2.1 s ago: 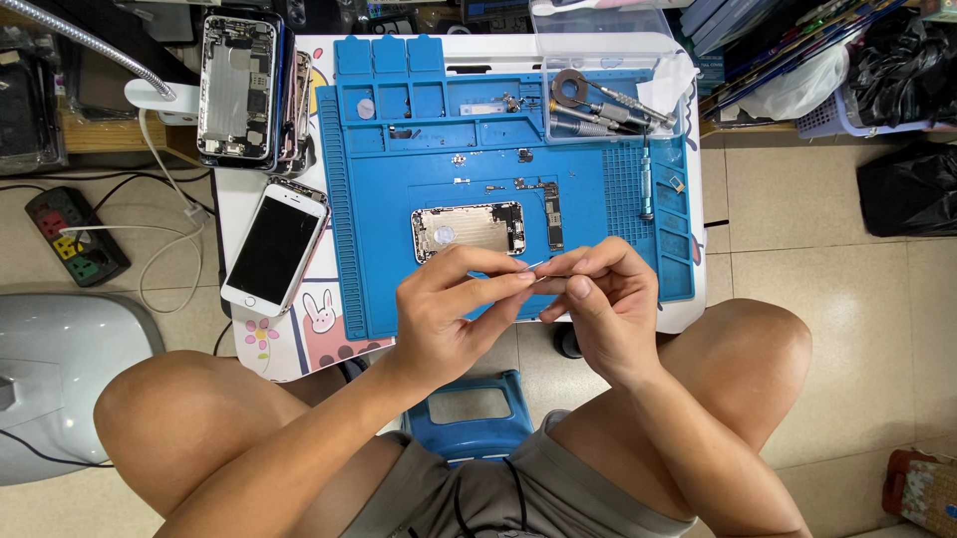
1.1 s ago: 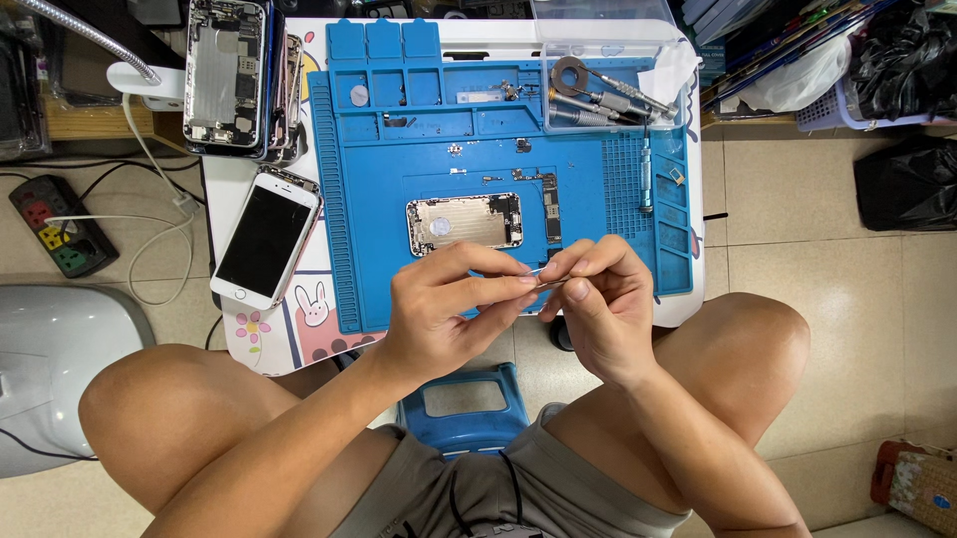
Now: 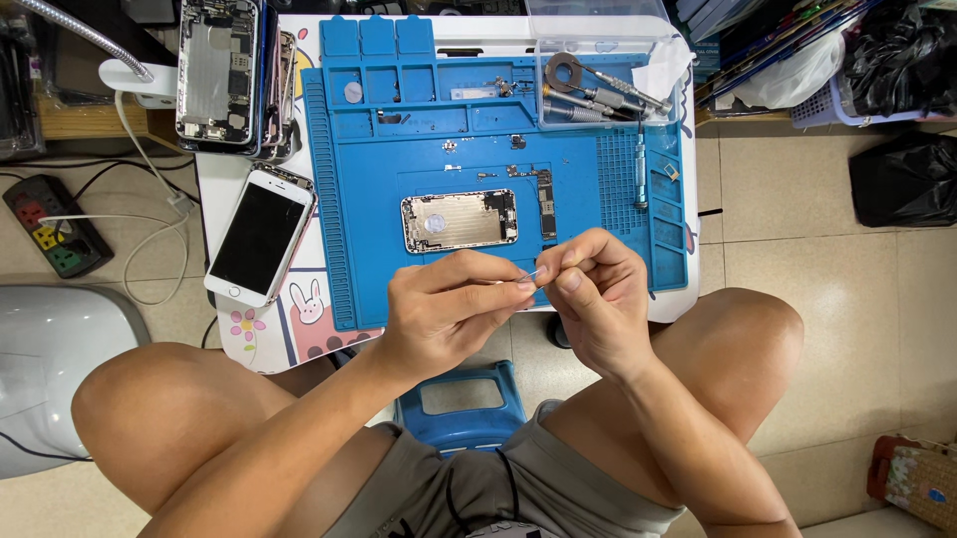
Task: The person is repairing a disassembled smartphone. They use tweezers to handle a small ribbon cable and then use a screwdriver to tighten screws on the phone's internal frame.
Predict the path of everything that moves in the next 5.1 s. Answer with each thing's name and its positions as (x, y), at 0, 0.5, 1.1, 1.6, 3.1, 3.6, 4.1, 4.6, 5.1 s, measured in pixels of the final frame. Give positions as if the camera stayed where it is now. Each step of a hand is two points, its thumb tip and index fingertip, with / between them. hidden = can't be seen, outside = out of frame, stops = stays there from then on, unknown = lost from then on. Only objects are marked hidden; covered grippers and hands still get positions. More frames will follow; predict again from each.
curved metal tweezers: (487, 284) (485, 288) (484, 283) (482, 286) (481, 304) stops
left hand: (524, 293)/(532, 296) (522, 296)/(533, 305) (517, 289)/(528, 297) (518, 293)/(528, 301) (524, 308)/(532, 318) (526, 306)/(535, 312) (520, 301)/(531, 309) (516, 298)/(527, 306) (524, 303)/(535, 311)
right hand: (559, 271)/(569, 267) (558, 275)/(564, 268) (564, 271)/(575, 268) (566, 273)/(576, 270) (571, 286)/(579, 276) stops

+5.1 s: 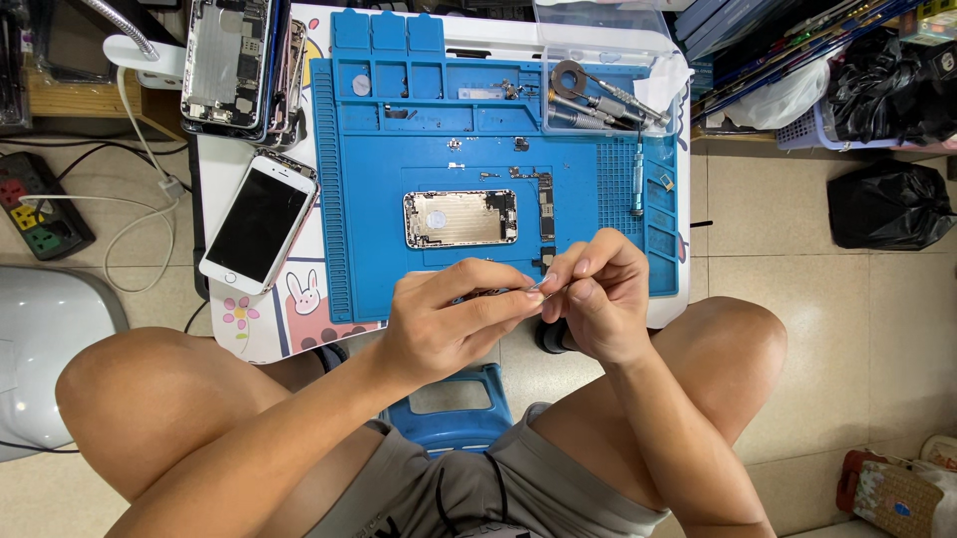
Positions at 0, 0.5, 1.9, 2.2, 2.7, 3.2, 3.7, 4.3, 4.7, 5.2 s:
curved metal tweezers: (487, 291) (491, 290) (494, 299) (495, 307) (493, 321) (494, 334) (493, 336) (493, 326) (494, 324) (489, 309)
small ribbon cable: (559, 287) (560, 297) (557, 307) (555, 315) (561, 341) (565, 365) (564, 367) (558, 352) (562, 350) (602, 305)
left hand: (529, 297)/(540, 306) (534, 300)/(535, 309) (548, 314)/(542, 320) (548, 325)/(548, 328) (540, 347)/(541, 356) (544, 372)/(549, 372) (543, 374)/(552, 369) (538, 360)/(547, 358) (541, 358)/(547, 356) (542, 334)/(548, 329)
right hand: (574, 285)/(583, 276) (572, 291)/(587, 283) (574, 298)/(588, 289) (575, 317)/(587, 303) (579, 359)/(594, 341) (582, 385)/(598, 368) (575, 382)/(593, 371) (570, 365)/(583, 352) (570, 361)/(583, 348) (613, 317)/(618, 303)

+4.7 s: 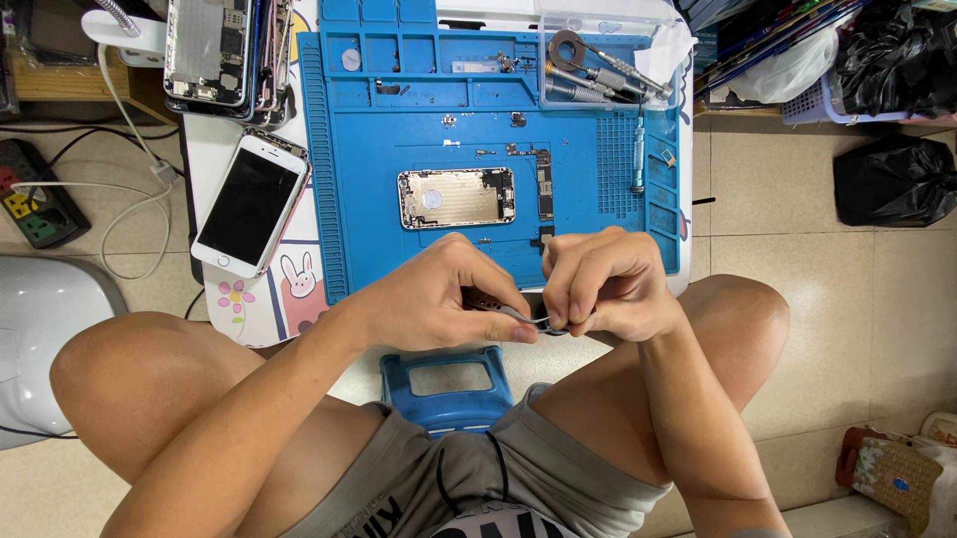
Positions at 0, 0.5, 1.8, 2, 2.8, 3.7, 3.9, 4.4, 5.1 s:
curved metal tweezers: (490, 303) (485, 288) (483, 283) (484, 283) (483, 284) (482, 272) (483, 276) (486, 281) (486, 315)
small ribbon cable: (559, 329) (601, 283) (553, 280) (551, 280) (564, 281) (556, 272) (556, 273) (559, 285) (550, 344)
left hand: (538, 337)/(545, 335) (539, 313)/(545, 308) (534, 300)/(537, 312) (534, 301)/(536, 313) (534, 299)/(537, 311) (534, 284)/(539, 291) (536, 287)/(540, 291) (540, 292)/(540, 296) (534, 351)/(538, 342)
right hand: (568, 340)/(581, 327) (612, 295)/(617, 281) (573, 276)/(574, 269) (568, 278)/(570, 271) (581, 285)/(587, 276) (577, 277)/(589, 268) (575, 279)/(590, 272) (572, 296)/(588, 289) (567, 355)/(582, 352)

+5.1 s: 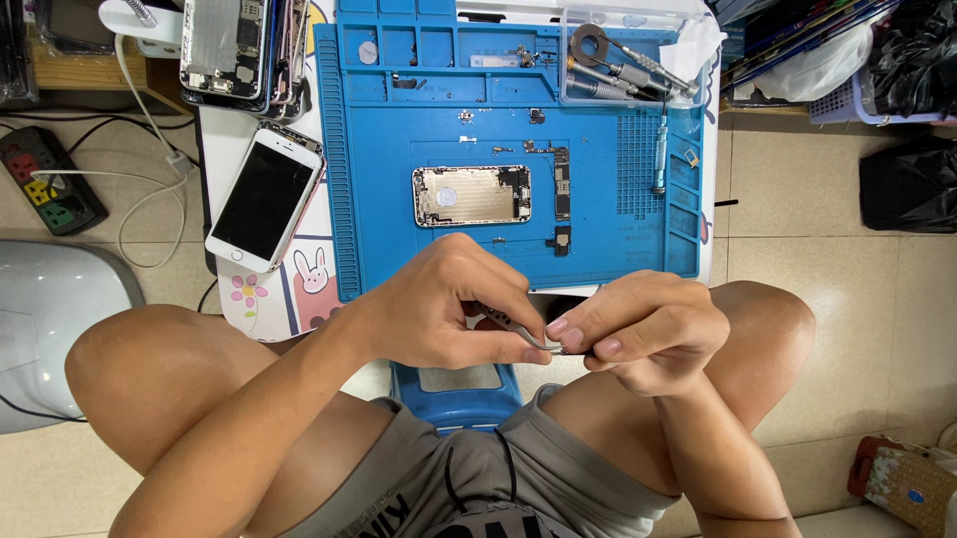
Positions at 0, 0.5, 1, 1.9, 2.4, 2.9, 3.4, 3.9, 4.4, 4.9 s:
curved metal tweezers: (504, 320) (505, 329) (509, 334) (495, 265) (503, 275) (503, 271) (499, 270) (490, 241) (475, 244) (484, 251)
small ribbon cable: (570, 351) (572, 365) (563, 364) (589, 246) (579, 260) (569, 257) (608, 239) (615, 235) (620, 229) (621, 229)
left hand: (553, 358)/(557, 349) (555, 370)/(564, 361) (557, 376)/(571, 373) (546, 279)/(553, 288) (546, 274)/(551, 296) (549, 266)/(550, 300) (554, 278)/(555, 287) (534, 239)/(557, 223) (513, 230)/(525, 218) (530, 240)/(545, 227)
right hand: (587, 363)/(603, 360) (584, 371)/(602, 372) (556, 372)/(563, 365) (616, 239)/(622, 232) (602, 254)/(609, 247) (590, 253)/(601, 247) (626, 240)/(629, 239) (632, 236)/(637, 235) (641, 232)/(647, 229) (638, 231)/(642, 230)

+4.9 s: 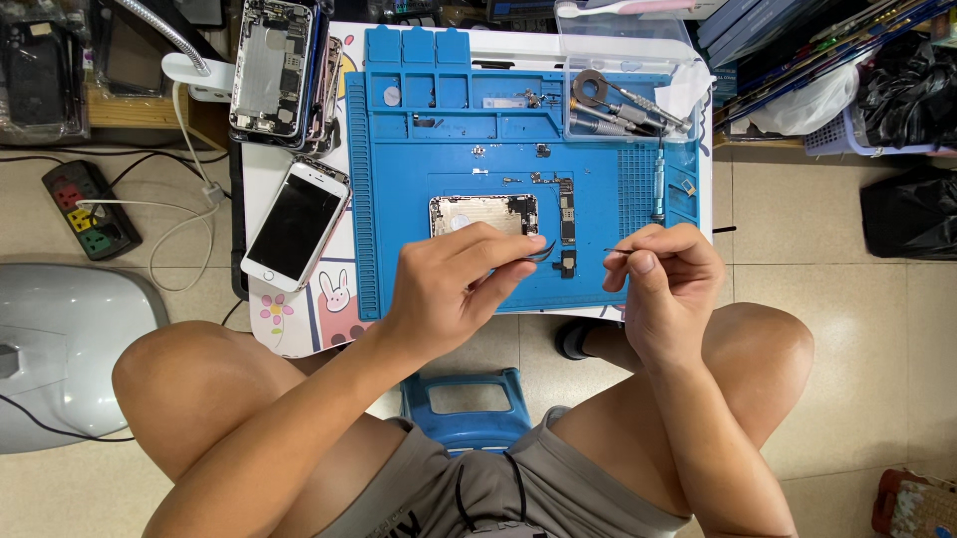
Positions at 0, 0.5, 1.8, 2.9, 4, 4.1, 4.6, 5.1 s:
curved metal tweezers: (496, 267) (509, 276) (518, 289) stops
small ribbon cable: (621, 251) (605, 255) (600, 263) (579, 277) (579, 277) (577, 278) (575, 289) (594, 272)
left hand: (537, 258)/(550, 246) (549, 279)/(544, 275) (557, 291)/(555, 292) (559, 295)/(558, 298) stops
right hand: (636, 253)/(640, 252) (618, 259)/(627, 256) (606, 268)/(616, 264) (587, 275)/(582, 280) (580, 282)/(581, 283) (577, 282)/(579, 282) (579, 288)/(576, 286) (609, 273)/(598, 267)

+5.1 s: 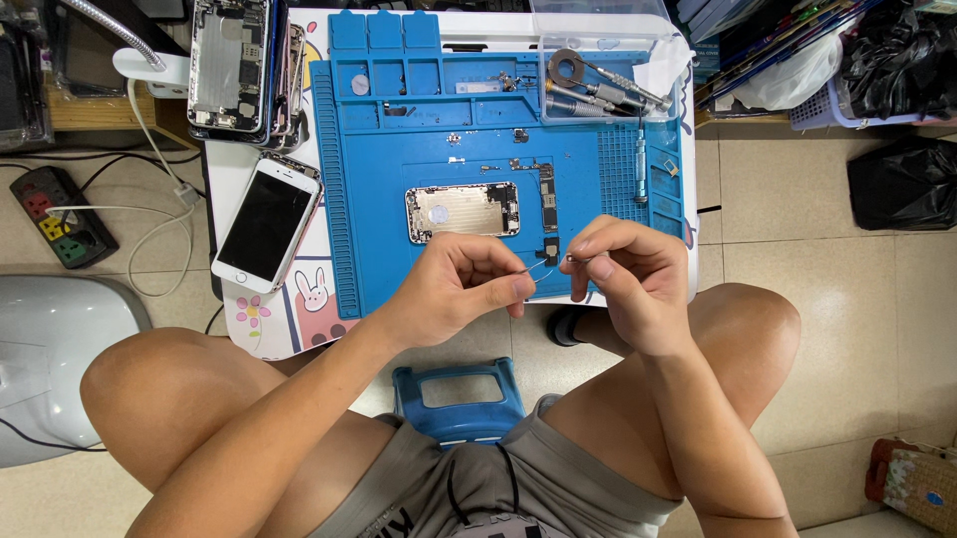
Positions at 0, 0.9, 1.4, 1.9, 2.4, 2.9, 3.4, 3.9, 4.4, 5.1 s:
curved metal tweezers: (498, 281) (499, 301) (495, 295) (493, 297) (491, 304) (491, 305) (491, 304) (487, 302) (485, 308) (488, 314)
small ribbon cable: (573, 260) (554, 305) (545, 299) (545, 308) (545, 322) (546, 322) (546, 323) (542, 321) (541, 328) (545, 335)
left hand: (534, 287)/(534, 291) (536, 316)/(538, 322) (534, 309)/(535, 314) (532, 314)/(531, 317) (532, 333)/(532, 332) (530, 331)/(532, 331) (533, 331)/(539, 323) (530, 328)/(539, 318) (526, 337)/(534, 326) (530, 345)/(540, 337)
right hand: (588, 261)/(576, 254) (556, 305)/(563, 274) (546, 301)/(558, 294) (541, 304)/(545, 309) (543, 326)/(552, 322) (539, 320)/(553, 321) (546, 316)/(556, 324) (547, 310)/(555, 319) (545, 315)/(553, 322) (543, 333)/(553, 333)

